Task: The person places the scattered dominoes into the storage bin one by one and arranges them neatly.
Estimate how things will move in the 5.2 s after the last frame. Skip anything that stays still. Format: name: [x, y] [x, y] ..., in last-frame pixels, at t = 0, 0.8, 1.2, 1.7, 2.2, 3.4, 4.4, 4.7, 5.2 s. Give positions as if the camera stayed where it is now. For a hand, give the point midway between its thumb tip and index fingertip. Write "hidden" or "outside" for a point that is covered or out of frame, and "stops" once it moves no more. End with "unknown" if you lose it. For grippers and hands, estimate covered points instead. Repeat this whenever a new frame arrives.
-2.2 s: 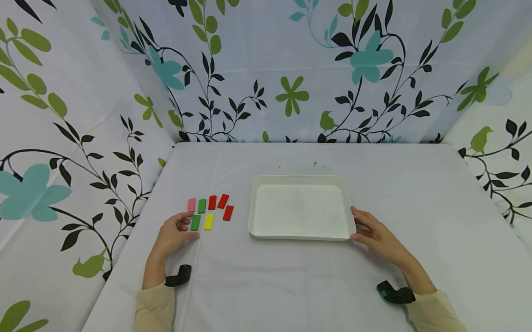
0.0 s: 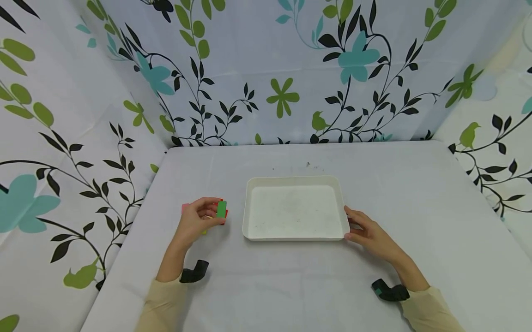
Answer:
green domino: [222, 209] [291, 190] [312, 188] [326, 195] [331, 202] [334, 206] stops
left hand: [219, 210] [287, 191] [308, 190] [322, 195] [325, 202] [326, 205] [289, 193] [239, 196] [196, 211]

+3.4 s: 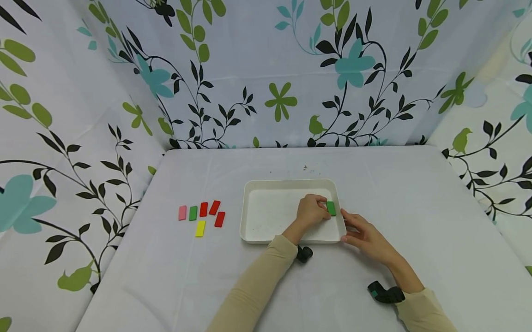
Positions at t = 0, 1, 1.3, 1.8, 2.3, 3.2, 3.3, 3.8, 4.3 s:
left hand: [323, 207] [287, 194] [237, 197] [194, 213] [194, 225] stops

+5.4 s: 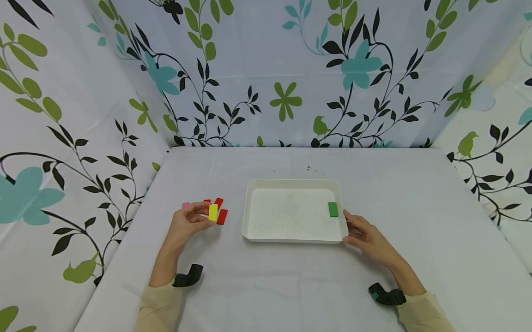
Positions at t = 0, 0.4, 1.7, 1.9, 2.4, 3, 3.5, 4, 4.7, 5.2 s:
yellow domino: [213, 212] [246, 202] [321, 201] [324, 202] [325, 207] stops
left hand: [209, 212] [242, 202] [315, 202] [317, 203] [318, 207] [320, 208] [320, 208] [320, 198] [275, 177] [215, 181]

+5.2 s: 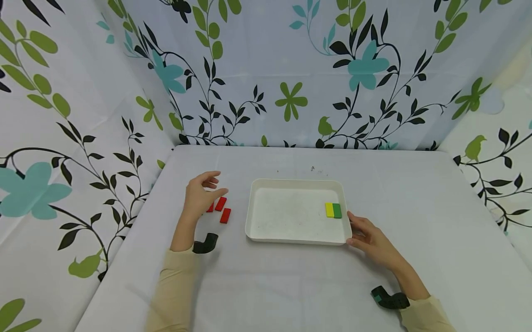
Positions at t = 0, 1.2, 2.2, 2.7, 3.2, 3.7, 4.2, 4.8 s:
pink domino: [189, 207] [189, 207] [189, 207] [188, 206] [185, 204] [195, 194] [235, 182] [290, 186]
left hand: [220, 180] [185, 205] [185, 207] [184, 205] [182, 204] [192, 193] [230, 181] [285, 186]

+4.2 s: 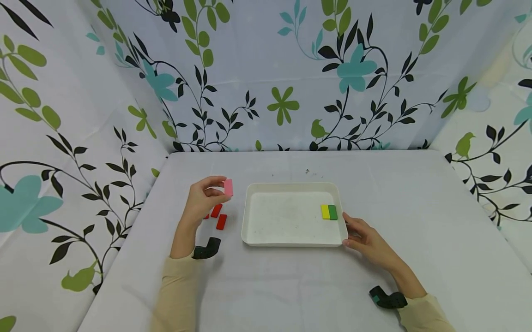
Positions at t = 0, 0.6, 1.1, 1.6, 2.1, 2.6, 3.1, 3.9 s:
pink domino: [229, 187] [283, 189] [307, 197] [315, 206] [318, 209] stops
left hand: [224, 186] [279, 189] [304, 197] [311, 205] [312, 209] [313, 211] [313, 212] [309, 202]

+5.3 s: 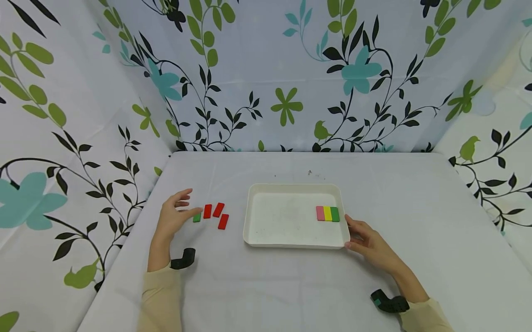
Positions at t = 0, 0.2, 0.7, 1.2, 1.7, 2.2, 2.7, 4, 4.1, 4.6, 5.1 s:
green domino: [197, 216] [197, 216] [197, 216] [197, 216] [197, 214] [197, 214] [193, 211] [240, 187] [250, 187] [292, 192] [309, 201]
left hand: [193, 198] [190, 202] [191, 210] [192, 213] [193, 214] [193, 215] [190, 212] [236, 188] [246, 188] [288, 193] [304, 201]

